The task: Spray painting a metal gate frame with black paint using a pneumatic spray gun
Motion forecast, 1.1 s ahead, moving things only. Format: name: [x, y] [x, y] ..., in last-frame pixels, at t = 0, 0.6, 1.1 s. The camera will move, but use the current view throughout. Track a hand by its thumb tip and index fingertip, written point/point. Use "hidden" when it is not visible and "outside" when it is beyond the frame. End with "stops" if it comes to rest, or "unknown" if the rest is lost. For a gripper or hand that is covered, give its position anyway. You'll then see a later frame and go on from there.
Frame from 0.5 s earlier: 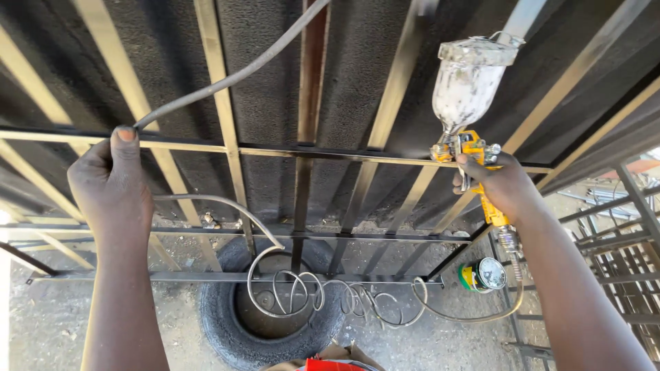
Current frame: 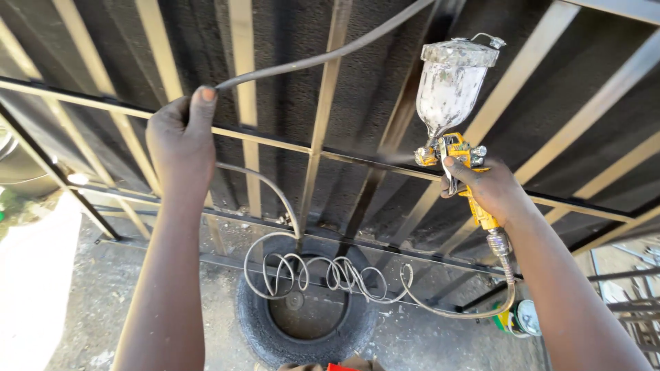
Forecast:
yellow spray gun with white cup: [454, 141] [392, 125] [549, 172]
grey air hose: [294, 227] [267, 233] [331, 261]
left hand: [207, 89]/[208, 125] [200, 90]/[195, 135] [306, 155]/[274, 185]
right hand: [436, 160]/[441, 168] [373, 149]/[382, 156] [531, 187]/[528, 190]

